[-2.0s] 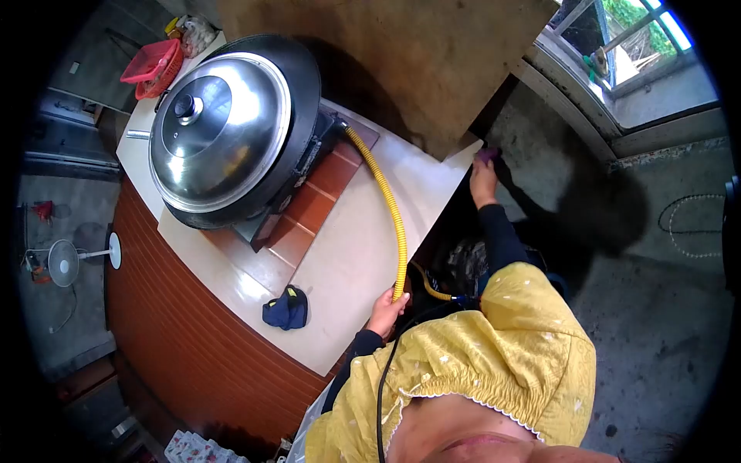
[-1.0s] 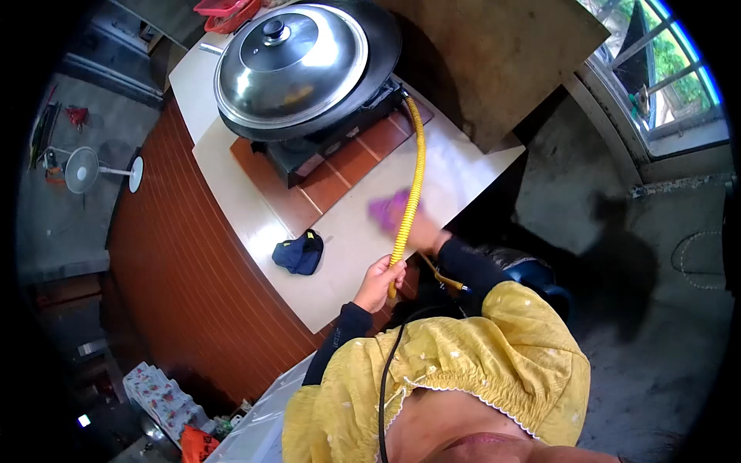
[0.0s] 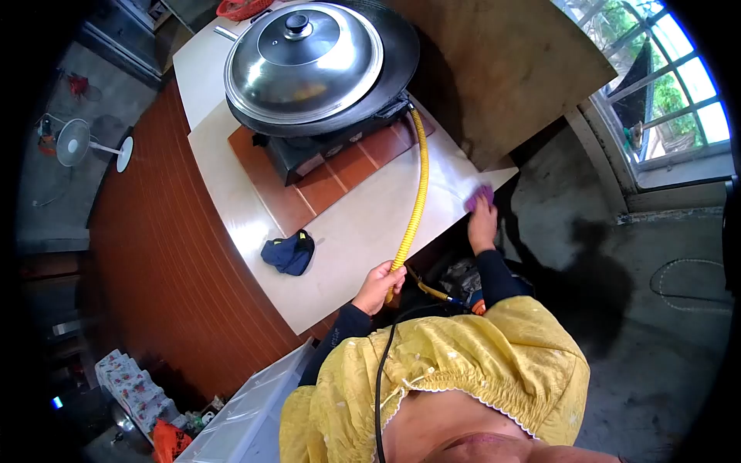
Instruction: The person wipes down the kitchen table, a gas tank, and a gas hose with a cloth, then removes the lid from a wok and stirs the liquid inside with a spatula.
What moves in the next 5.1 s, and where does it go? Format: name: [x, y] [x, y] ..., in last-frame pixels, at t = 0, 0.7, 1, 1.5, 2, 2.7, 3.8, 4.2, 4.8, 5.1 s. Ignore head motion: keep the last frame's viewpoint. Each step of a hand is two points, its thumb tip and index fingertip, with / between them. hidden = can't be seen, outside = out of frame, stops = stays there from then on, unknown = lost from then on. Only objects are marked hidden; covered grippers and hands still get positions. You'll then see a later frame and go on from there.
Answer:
purple cloth: [479, 198] [441, 142] [460, 174] [409, 263] [473, 178] [414, 172] [426, 177] [423, 174] [420, 170] [416, 131]
left hand: [403, 268]/[404, 273] [398, 269]/[398, 274] [396, 270]/[397, 274] [400, 267]/[402, 272] [400, 271]/[401, 275] [406, 271]/[403, 278] [422, 263]/[422, 274] [421, 266]/[420, 279] stops
right hand: [474, 211]/[477, 200] [439, 155]/[436, 141] [452, 183]/[455, 169] [406, 281]/[396, 273] [476, 193]/[474, 179] [408, 178]/[409, 173] [420, 183]/[424, 182] [407, 127]/[408, 120] [413, 179]/[421, 180] [410, 142]/[414, 137]

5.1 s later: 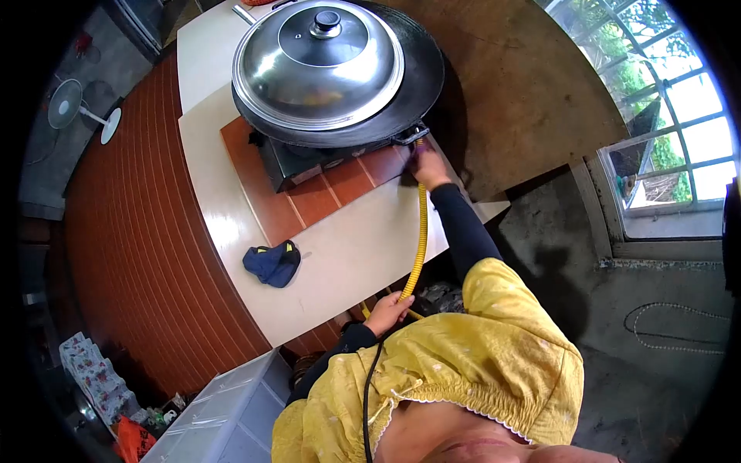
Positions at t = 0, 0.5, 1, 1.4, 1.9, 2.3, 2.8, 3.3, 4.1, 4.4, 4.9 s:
purple cloth: [419, 154] [416, 248] [420, 278] [433, 247] [468, 212] [326, 262] [386, 215] [355, 285] [264, 303] [338, 294] [307, 272]
yellow gas hose: [424, 226] [418, 221] [422, 226] [442, 211] [447, 200] [446, 211] stops
navy and yellow cloth: [272, 264] [272, 264] [272, 264] [272, 264] [275, 262] [296, 308] [284, 327] [233, 342] [187, 335] [170, 326] [175, 332]
left hand: [413, 297]/[408, 306] [412, 293]/[408, 303] [415, 297]/[414, 301] [419, 296]/[416, 276] [279, 277]/[260, 255] [296, 323]/[286, 309] [268, 345]/[258, 336] [222, 360]/[207, 352] [177, 350]/[167, 342] [162, 340]/[155, 332] [165, 346]/[159, 336]
right hand: [412, 164]/[416, 159] [406, 244]/[408, 246] [410, 286]/[411, 280] [420, 246]/[420, 240] [455, 225]/[460, 216] [320, 296]/[308, 282] [345, 234]/[363, 214] [352, 316]/[337, 314] [255, 331]/[242, 327] [313, 323]/[302, 317] [287, 299]/[278, 290]

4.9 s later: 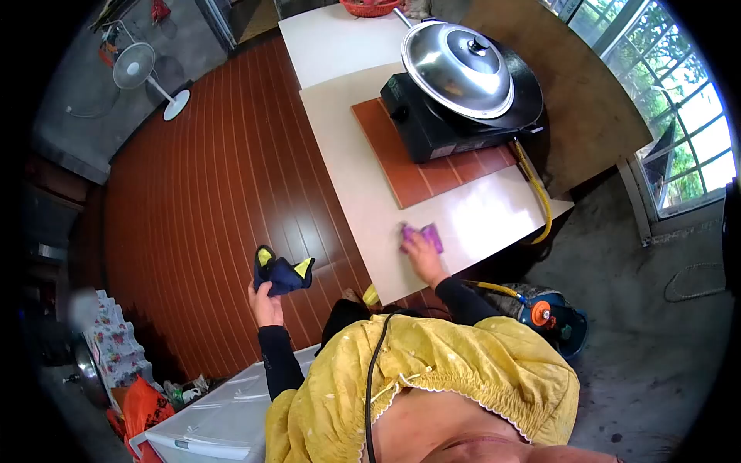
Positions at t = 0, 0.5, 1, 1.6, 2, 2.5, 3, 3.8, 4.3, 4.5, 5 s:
purple cloth: [423, 238] [472, 233] [350, 203] [403, 162] [360, 128] [370, 99] [368, 108] stops
navy and yellow cloth: [281, 272] [250, 284] [239, 293] [231, 226] [269, 138] [329, 84] [338, 97] stops
steel wok lid: [457, 68] [457, 68] [457, 68] [457, 68] [457, 68] [457, 68] [460, 66] [508, 58] [489, 55] [491, 62] [504, 58]
long metal spatula: [403, 17] [403, 17] [403, 17] [403, 17] [403, 17] [403, 17] [403, 17] [403, 17] [425, 42] [427, 50] [406, 21]
left hand: [267, 283]/[259, 273] [236, 291]/[230, 284] [227, 299]/[226, 298] [219, 228]/[220, 226] [255, 132]/[256, 128] [308, 76]/[314, 72] [304, 92]/[312, 91] [289, 70]/[293, 68] [402, 15]/[407, 13] [401, 24]/[398, 24] [361, 23]/[351, 31]
right hand: [416, 251]/[409, 241] [450, 226]/[459, 216] [332, 202]/[323, 193] [372, 148]/[381, 138] [344, 114]/[344, 107] [342, 75]/[346, 66] [459, 28]/[477, 27] [523, 15]/[539, 20] [509, 12]/[522, 13] [515, 20]/[528, 21] [533, 23]/[546, 24]

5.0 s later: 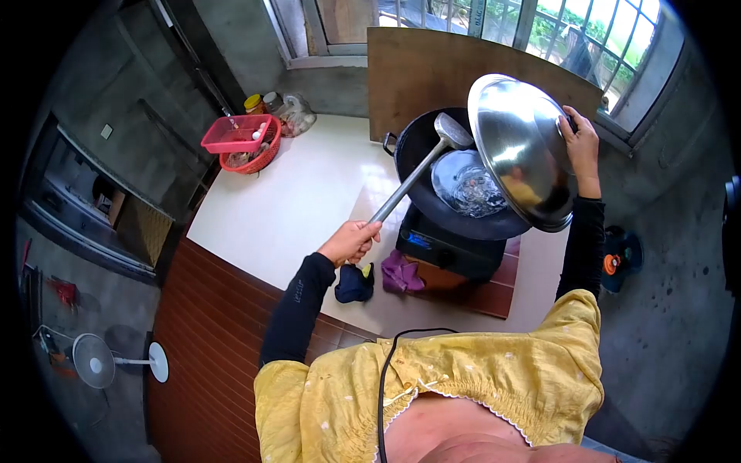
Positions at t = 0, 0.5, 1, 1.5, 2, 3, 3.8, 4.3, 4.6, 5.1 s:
steel wok lid: [522, 152] [499, 168] [414, 145] [282, 202] [298, 200] [311, 202] stops
long metal spatula: [411, 179] [349, 204] [256, 228] [197, 278] [221, 272] [382, 158] [483, 188] [471, 177] [484, 174] [514, 184]
left hand: [378, 224]/[374, 241] [332, 272]/[335, 288] [272, 303]/[289, 315] [217, 323]/[232, 327] [222, 316]/[231, 325] [309, 241]/[323, 229] [333, 297]/[335, 289] [322, 295]/[323, 287] [321, 291]/[324, 283] [319, 289]/[322, 282]
right hand: [562, 117]/[567, 108] [519, 124]/[523, 114] [422, 105]/[422, 87] [263, 186]/[262, 177] [285, 183]/[285, 180] [365, 185]/[359, 178] [505, 185]/[498, 187] [506, 164]/[488, 173] [486, 170]/[484, 178] [521, 155]/[518, 177]

